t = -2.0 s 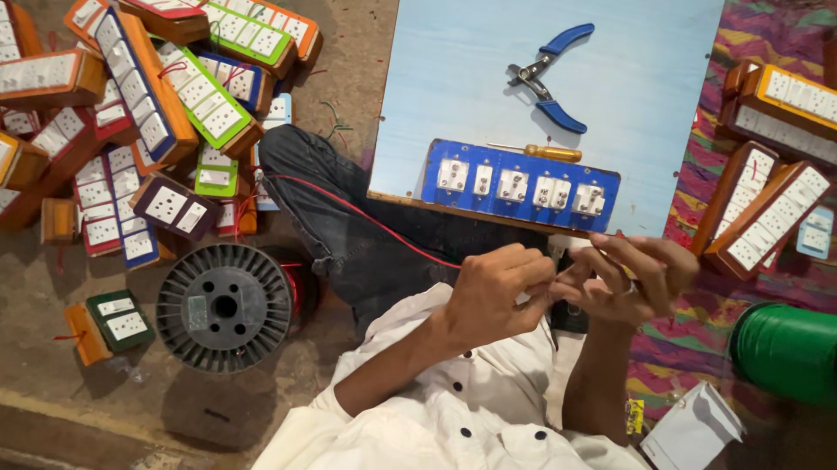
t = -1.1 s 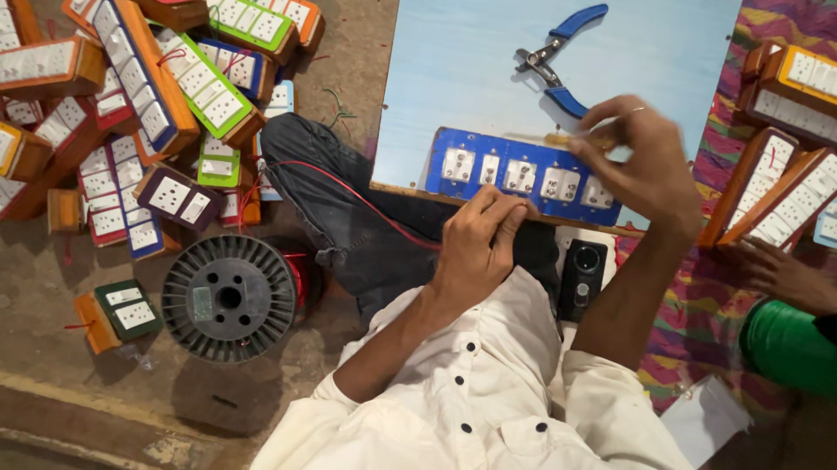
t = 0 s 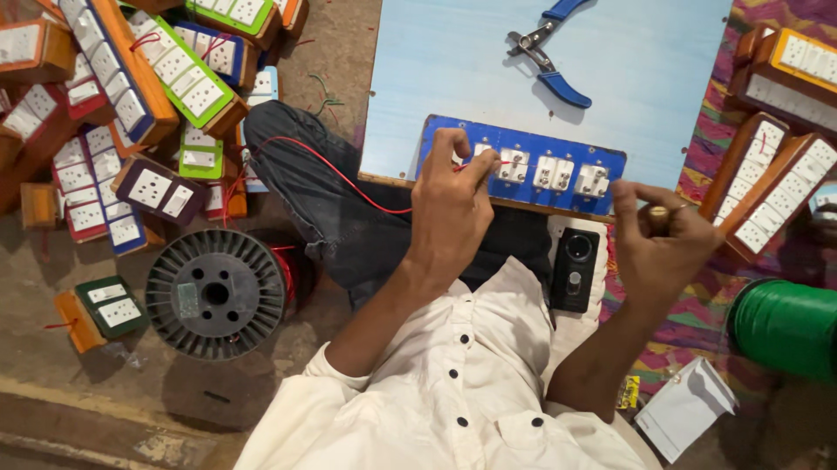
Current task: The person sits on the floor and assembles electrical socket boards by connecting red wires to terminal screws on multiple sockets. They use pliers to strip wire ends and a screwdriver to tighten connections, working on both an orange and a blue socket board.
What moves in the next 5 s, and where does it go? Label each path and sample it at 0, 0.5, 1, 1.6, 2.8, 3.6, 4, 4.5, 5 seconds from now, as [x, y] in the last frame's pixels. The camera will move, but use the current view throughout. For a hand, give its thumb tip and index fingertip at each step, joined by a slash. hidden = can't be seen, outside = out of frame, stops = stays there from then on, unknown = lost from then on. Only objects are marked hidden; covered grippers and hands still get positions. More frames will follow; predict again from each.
yellow-handled screwdriver: [654, 213] [633, 214] [630, 212] [586, 196] [619, 180] [620, 178] [607, 176] [613, 182] [658, 182]
long red wire: [347, 180] [347, 179] [349, 174] [349, 173] [358, 179] [363, 167] stops
left hand: [495, 171]/[496, 155] [502, 171]/[499, 160] [502, 171]/[499, 161] [521, 171]/[515, 163] [573, 192]/[571, 170] [579, 187]/[575, 167] [578, 184]/[573, 166] [573, 187]/[572, 176] [574, 187]/[567, 172]
right hand: [625, 182]/[633, 190] [601, 184]/[609, 190] [599, 183]/[607, 190] [557, 179]/[563, 171] [641, 173]/[668, 163] [617, 171]/[636, 156] [614, 183]/[634, 166] [613, 192]/[634, 171] [647, 176]/[701, 182]

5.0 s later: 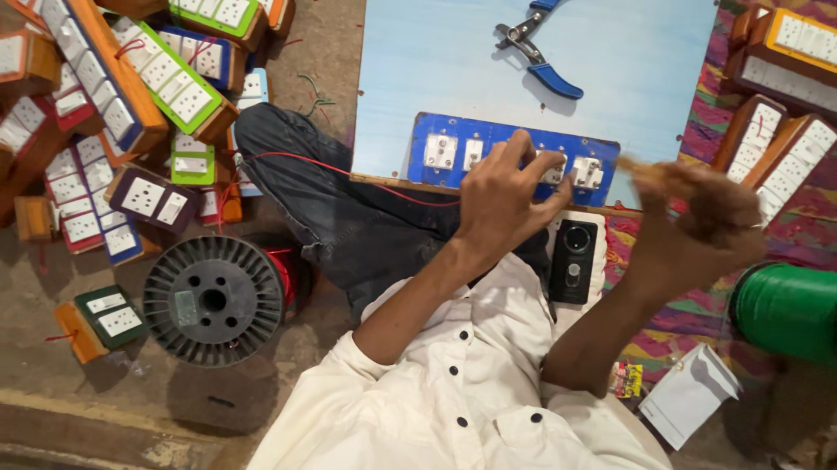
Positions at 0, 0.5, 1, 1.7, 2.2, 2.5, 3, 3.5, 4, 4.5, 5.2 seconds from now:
blue-handled pliers: [532, 40] [525, 38] [732, 114] [471, 211] [495, 231] [511, 247] [563, 206] [584, 206] [628, 186] [568, 93] [568, 93]
yellow-handled screwdriver: [647, 174] [500, 120] [500, 120] [500, 120] [500, 120] [500, 120] [500, 120] [500, 120] [500, 120] [528, 120] [708, 112]
long red wire: [349, 174] [345, 175] [322, 180] [319, 138] [313, 150] [321, 168] [341, 182] [342, 179] [345, 176] [346, 170] [360, 179]
short red wire piece: hidden hidden hidden hidden [498, 170] [498, 170] [523, 166] [530, 164] [528, 171] stops
left hand: [564, 180]/[557, 165] [568, 177]/[559, 165] [466, 212]/[452, 157] [463, 170]/[452, 161] [479, 208]/[468, 193] [492, 214]/[447, 224] [522, 167]/[521, 156] [551, 180]/[538, 164] [576, 177]/[523, 177] [501, 158]/[488, 143] [482, 155]/[464, 159]
right hand: [637, 166]/[692, 171] [529, 78]/[546, 12] [778, 103]/[730, 88] [459, 213]/[448, 213] [475, 228]/[490, 214] [496, 258]/[495, 235] [541, 209]/[574, 182] [565, 210]/[590, 186] [586, 201]/[599, 190] [551, 134]/[551, 119] [612, 114]/[637, 101]

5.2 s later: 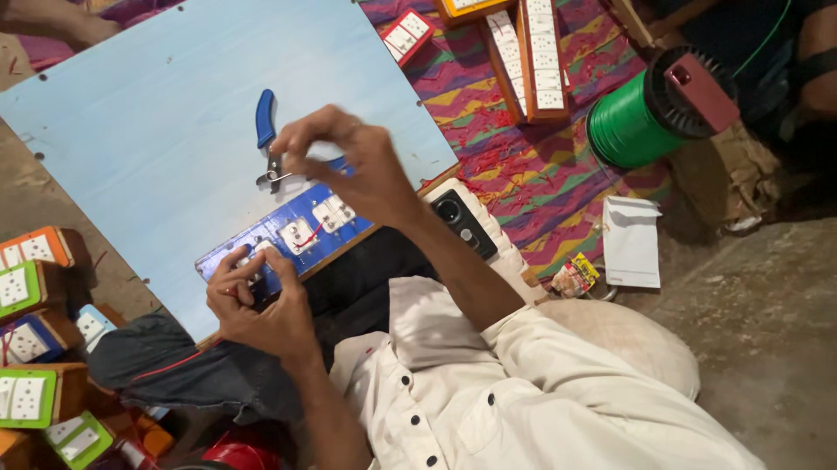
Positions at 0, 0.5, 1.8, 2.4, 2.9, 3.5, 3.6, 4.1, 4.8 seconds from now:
yellow-handled screwdriver: [298, 159] [317, 248] [329, 254] [325, 257] [319, 255] [315, 251] stops
long red wire: [170, 364] [159, 378] [164, 378] [165, 383] [163, 381] [166, 380] [166, 380] [168, 376] [172, 376]
short red wire piece: [309, 239] [277, 247] [277, 271] [270, 274] [275, 266] hidden hidden hidden hidden
left hand: [270, 249]/[256, 266] [260, 259]/[246, 277] [261, 267]/[237, 303] [253, 271]/[237, 302] [265, 268]/[249, 286] [273, 270]/[264, 271] [273, 270]/[263, 280] [274, 273]/[263, 281] [276, 273]/[265, 270]
right hand: [294, 172]/[298, 151] [292, 263]/[295, 253] [281, 273]/[279, 256] [280, 277]/[281, 260] [281, 272]/[281, 254] stops

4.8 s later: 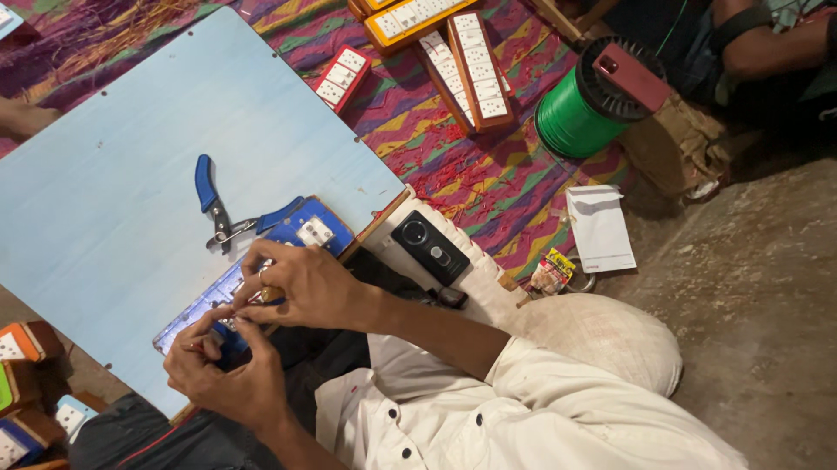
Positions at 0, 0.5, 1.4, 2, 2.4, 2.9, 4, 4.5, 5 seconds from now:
yellow-handled screwdriver: [268, 294] [260, 304] hidden hidden hidden hidden [191, 363] [200, 368] [203, 352]
long red wire: [149, 443] [148, 444] [150, 447] [145, 444] [145, 446] [142, 450] [134, 450] [125, 448] [124, 445]
left hand: [244, 320]/[232, 320] [235, 325]/[220, 332] [245, 317]/[221, 343] [252, 315]/[217, 347] [244, 324]/[218, 338] [243, 316]/[216, 327] [251, 313]/[204, 319] [246, 310]/[224, 309] [246, 311]/[227, 335]
right hand: [242, 321]/[238, 301] [238, 318]/[236, 303] [195, 358]/[165, 359] [203, 363]/[187, 358] [203, 364]/[159, 376] [199, 368]/[154, 372] [198, 373]/[143, 362] [205, 365]/[192, 340] [213, 339]/[159, 332]

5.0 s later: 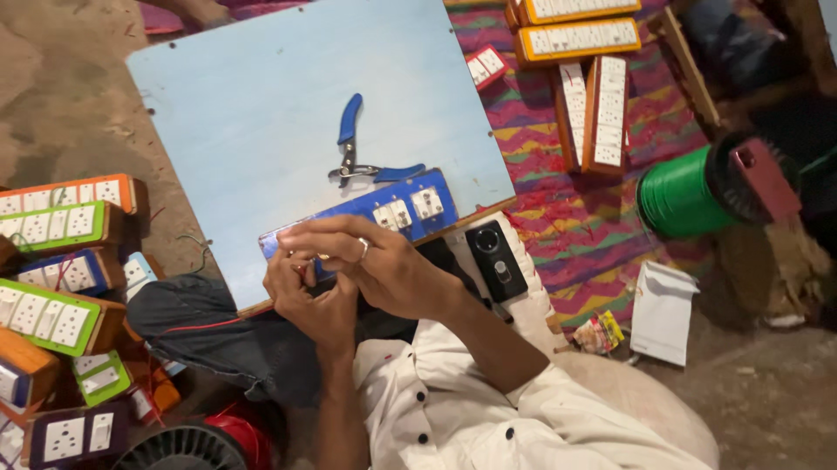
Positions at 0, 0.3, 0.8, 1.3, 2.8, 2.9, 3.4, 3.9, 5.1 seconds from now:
yellow-handled screwdriver: [316, 270] [320, 263] [311, 279] [408, 203] [445, 210] [442, 211] [438, 216] [438, 211] [433, 203]
long red wire: [205, 325] [204, 326] [201, 324] [198, 327] [249, 308] [249, 309] [251, 309] [250, 309] [246, 303]
left hand: [336, 251]/[316, 265] [340, 252]/[314, 247] [343, 251]/[322, 247] [330, 244]/[316, 281] [421, 215]/[409, 211] [420, 214]/[408, 212] [421, 217]/[409, 212] [420, 218]/[407, 212] [412, 241]/[405, 220]
right hand: [326, 262]/[299, 237] [328, 263]/[297, 241] [317, 274]/[313, 252] [393, 210]/[405, 188] [440, 208]/[457, 200] [437, 211]/[451, 202] [440, 225]/[437, 208] [437, 214]/[429, 209] [456, 192]/[447, 191]

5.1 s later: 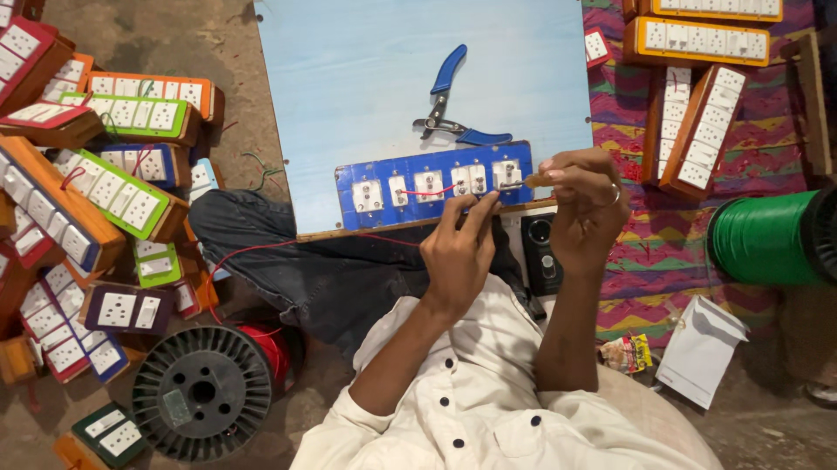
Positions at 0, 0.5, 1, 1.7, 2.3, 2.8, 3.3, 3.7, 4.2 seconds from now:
blue-handled pliers: [447, 112] [447, 112] [447, 112] [447, 112] [447, 112] [447, 112] [447, 112] [451, 91] [523, 94]
yellow-handled screwdriver: [536, 181] [533, 184] [539, 193] [535, 193] [533, 193] [502, 117] [431, 162] stops
long red wire: [320, 236] [319, 253] [310, 251] [311, 249] [317, 247] [329, 266] [305, 269] stops
left hand: [491, 216]/[492, 194] [487, 221]/[493, 188] [489, 207]/[509, 182] [488, 204]/[509, 178] [494, 209]/[506, 180] [507, 205]/[498, 199] [493, 186]/[477, 187] stops
right hand: [562, 176]/[553, 173] [557, 176]/[549, 174] [546, 186]/[554, 180] [544, 186]/[556, 166] [546, 207]/[541, 177] [494, 130]/[527, 110] [415, 127]/[412, 66] [438, 135]/[449, 38] [486, 111]/[521, 47]

